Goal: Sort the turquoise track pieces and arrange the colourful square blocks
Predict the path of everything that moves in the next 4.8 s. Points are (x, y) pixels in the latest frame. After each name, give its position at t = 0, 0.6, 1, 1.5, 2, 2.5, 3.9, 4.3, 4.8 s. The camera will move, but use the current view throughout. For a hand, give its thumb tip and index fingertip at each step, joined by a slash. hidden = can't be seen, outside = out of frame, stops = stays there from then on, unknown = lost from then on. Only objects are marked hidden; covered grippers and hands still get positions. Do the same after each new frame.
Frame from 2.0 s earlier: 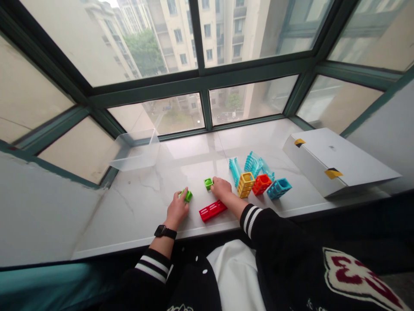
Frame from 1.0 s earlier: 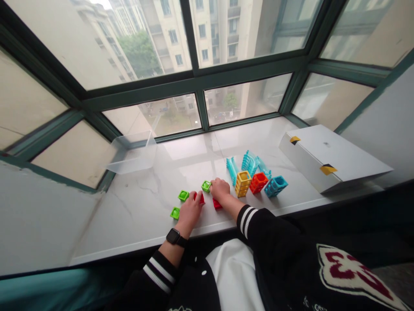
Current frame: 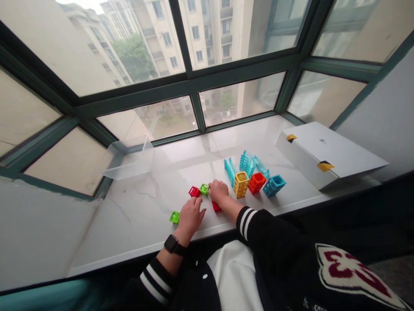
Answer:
yellow square block: (239, 194) (239, 194) (236, 194) (230, 194) (202, 195) (200, 192) (200, 212) (202, 208) (200, 207)
yellow square block: (240, 188) (240, 188) (240, 188) (232, 189) (209, 192) hidden hidden hidden hidden
yellow square block: (241, 183) (241, 183) (241, 183) (234, 185) (216, 189) (223, 192) (220, 193) stops
yellow square block: (242, 177) (242, 177) (242, 177) (237, 179) (222, 187) (232, 193) hidden hidden hidden
left hand: (202, 208)/(201, 203) (196, 215)/(201, 210) (204, 214)/(206, 204) (219, 205)/(213, 189) (207, 199)/(204, 190) (202, 197)/(200, 187) (200, 205)/(198, 209) (201, 212)/(201, 212) (199, 189)/(199, 184)
right hand: (210, 187)/(211, 189) (210, 190)/(210, 183) (211, 188)/(209, 176) (240, 183)/(228, 176) (222, 194)/(216, 182) (232, 198)/(232, 189) (224, 198)/(220, 193) (227, 201)/(220, 194) (225, 203)/(219, 195)

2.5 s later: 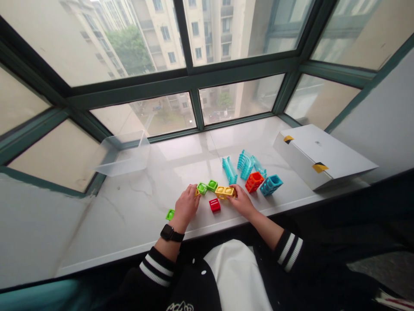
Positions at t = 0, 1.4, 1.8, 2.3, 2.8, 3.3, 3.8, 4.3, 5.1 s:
green square block: (170, 215) (170, 215) (170, 215) (171, 215) (172, 215) (177, 212) (179, 213) stops
yellow square block: (197, 191) (199, 211) stops
yellow square block: (230, 192) hidden hidden hidden (217, 211) (226, 207) (205, 215) (187, 204) (174, 204)
orange square block: (250, 187) (250, 187) (250, 187) (250, 187) (250, 187) (250, 187) (250, 187) (250, 187) (237, 192)
orange square block: (254, 183) (254, 183) (254, 183) (254, 183) (254, 183) (254, 183) (254, 183) (254, 183) (242, 187)
orange square block: (257, 178) (257, 178) (257, 178) (257, 178) (257, 178) (257, 178) (257, 178) (257, 178) (247, 183)
left hand: (199, 195)/(198, 186) (197, 204)/(195, 207) (198, 211)/(198, 211) (197, 187)/(196, 183) (174, 218)/(169, 208) (181, 213)/(175, 205) (182, 214)/(176, 204) (186, 212)/(181, 201) (179, 205)/(175, 197)
right hand: (229, 197)/(230, 188) (221, 197)/(218, 192) (225, 200)/(217, 193) (222, 202)/(216, 194) (215, 217)/(208, 211) (226, 212)/(218, 208) (206, 222)/(198, 214) (213, 208)/(207, 194) (248, 185)/(238, 176)

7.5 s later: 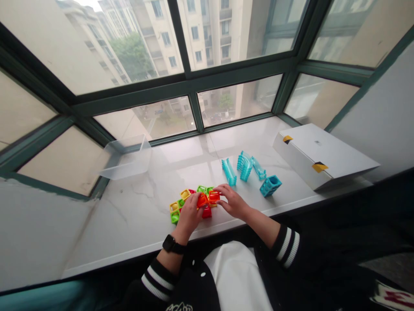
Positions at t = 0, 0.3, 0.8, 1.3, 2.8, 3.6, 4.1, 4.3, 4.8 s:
green square block: (175, 218) (178, 219) (181, 220) (187, 218) (165, 223) stops
yellow square block: (185, 195) (185, 195) (185, 195) (185, 195) (185, 195) (185, 195) (186, 196) (184, 194) (173, 197)
yellow square block: (213, 195) (213, 195) (213, 195) (213, 195) hidden (217, 190) (212, 190) (207, 191) (194, 193)
orange square block: (202, 200) (175, 205) (183, 207) (189, 205) (187, 204) (187, 204) (190, 207) (190, 204) (173, 207)
orange square block: (214, 197) (214, 199) (210, 205) (200, 218) hidden (178, 222) stops
blue square block: (265, 190) (265, 190) (265, 190) (265, 190) hidden (172, 191) (169, 195) (168, 197) (165, 202)
blue square block: (270, 186) (270, 186) (270, 186) (270, 186) (215, 189) (210, 192) (202, 193) (197, 192) (183, 195)
blue square block: (274, 181) (274, 181) (274, 181) (274, 181) (226, 201) hidden hidden hidden (200, 200)
left hand: (201, 204)/(201, 193) (180, 207)/(175, 198) (188, 218)/(175, 201) (193, 216)/(183, 201) (210, 194)/(209, 182) (179, 188)/(179, 189) (184, 195)/(187, 190) (182, 194)/(185, 187) (162, 209)/(162, 199)
right hand: (219, 200)/(213, 190) (218, 202)/(213, 192) (214, 212)/(209, 200) (206, 216)/(200, 209) (228, 207)/(225, 195) (215, 206)/(210, 192) (205, 210)/(203, 190) (200, 211)/(198, 192) (206, 187)/(206, 169)

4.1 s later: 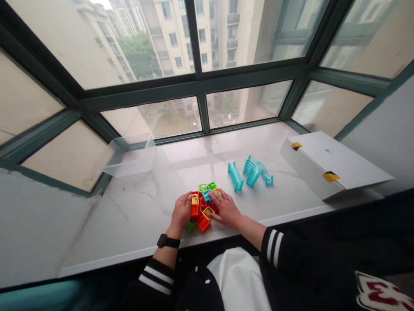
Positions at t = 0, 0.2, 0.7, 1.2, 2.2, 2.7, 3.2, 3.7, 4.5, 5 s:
yellow square block: (208, 213) (204, 212) (190, 216) stops
yellow square block: (194, 200) (192, 197) (178, 199) stops
yellow square block: (217, 194) (212, 194) (199, 196) stops
orange square block: (195, 210) (195, 207) (178, 209) stops
blue square block: (207, 196) (202, 195) (188, 198) stops
straight turquoise track piece: (235, 175) (235, 175) (235, 175) (231, 172) (250, 201) (250, 201) (245, 207) (244, 215) hidden hidden
straight turquoise track piece: (235, 177) (235, 177) (235, 177) (231, 174) (229, 201) (225, 195) hidden hidden hidden hidden
curved turquoise track piece: (252, 170) (252, 170) (252, 170) (252, 170) (252, 170) (247, 176) (231, 186) (230, 189) (236, 193) (235, 196)
curved turquoise track piece: (267, 175) (267, 175) (267, 175) (267, 175) (267, 175) (275, 168) (258, 176) (256, 177) (254, 180) (249, 180)
left hand: (189, 198)/(192, 192) (187, 196)/(190, 189) (166, 211)/(167, 200) (219, 203)/(220, 195) (237, 214)/(230, 193) (238, 215)/(233, 198) (238, 217)/(239, 206) (235, 211)/(239, 212) (214, 200)/(214, 197) (211, 206)/(209, 211)
right hand: (210, 214)/(209, 193) (205, 215)/(202, 195) (212, 191)/(213, 172) (230, 182)/(228, 166) (269, 169)/(273, 162) (254, 175)/(259, 166) (241, 189)/(244, 177) (243, 192)/(244, 180) (246, 195)/(246, 185) (244, 191)/(245, 185)

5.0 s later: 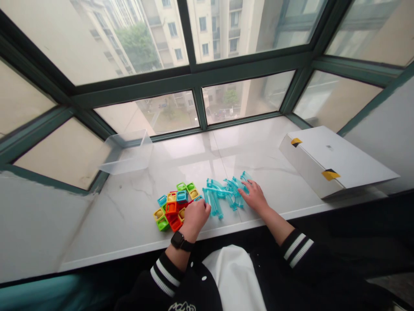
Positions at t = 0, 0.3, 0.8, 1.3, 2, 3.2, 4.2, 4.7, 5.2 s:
yellow square block: (183, 213) (183, 213) (183, 213) (183, 213) (183, 213) (183, 213) (172, 217) (167, 219) (168, 218)
curved turquoise track piece: (232, 194) (231, 194) (230, 192) (227, 191) (228, 193) (223, 193) (219, 193) stops
curved turquoise track piece: (245, 178) (244, 178) (238, 182) (234, 181) (234, 182) (232, 180) (229, 178) (228, 179) (225, 183)
left hand: (206, 204)/(204, 210) (201, 202)/(200, 209) (215, 195)/(212, 200) (209, 208)/(204, 214) (198, 204)/(197, 210) (224, 222)/(220, 195) (204, 204)/(201, 191) (195, 209)/(196, 197) (207, 188)/(204, 179)
right hand: (240, 189)/(242, 182) (240, 189)/(241, 183) (239, 191)/(238, 183) (234, 192)/(235, 181) (235, 192)/(237, 178) (232, 191)/(228, 185) (222, 188)/(226, 177) (222, 191)/(225, 179) (221, 194)/(221, 182)

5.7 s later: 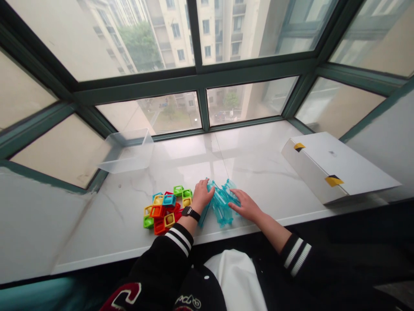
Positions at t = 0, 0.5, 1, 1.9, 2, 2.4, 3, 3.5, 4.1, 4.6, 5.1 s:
curved turquoise track piece: (223, 200) (222, 201) (214, 209) (214, 209) (214, 209) (214, 209) (214, 209) (214, 209) (214, 209) (214, 209) hidden
straight turquoise track piece: hidden hidden (235, 206) (231, 208) (231, 208) (230, 208) (230, 209) (229, 209) (231, 207) (241, 194) (238, 195)
left hand: (213, 187)/(211, 179) (211, 185)/(212, 181) (188, 215)/(188, 218) (198, 229)/(199, 228) (198, 228)/(199, 229) (198, 227)/(191, 241) (200, 229)/(200, 232) (201, 229)/(200, 237) (230, 218)/(231, 216) (230, 217)/(230, 212) (222, 205)/(220, 199)
right hand: (229, 203)/(228, 190) (227, 204)/(227, 193) (249, 202)/(245, 194) (239, 214)/(234, 205) (239, 214)/(233, 206) (238, 201)/(235, 194) (235, 203)/(230, 197) (233, 221)/(228, 204) (238, 215)/(231, 204) (252, 199)/(248, 192) (247, 205)/(245, 197)

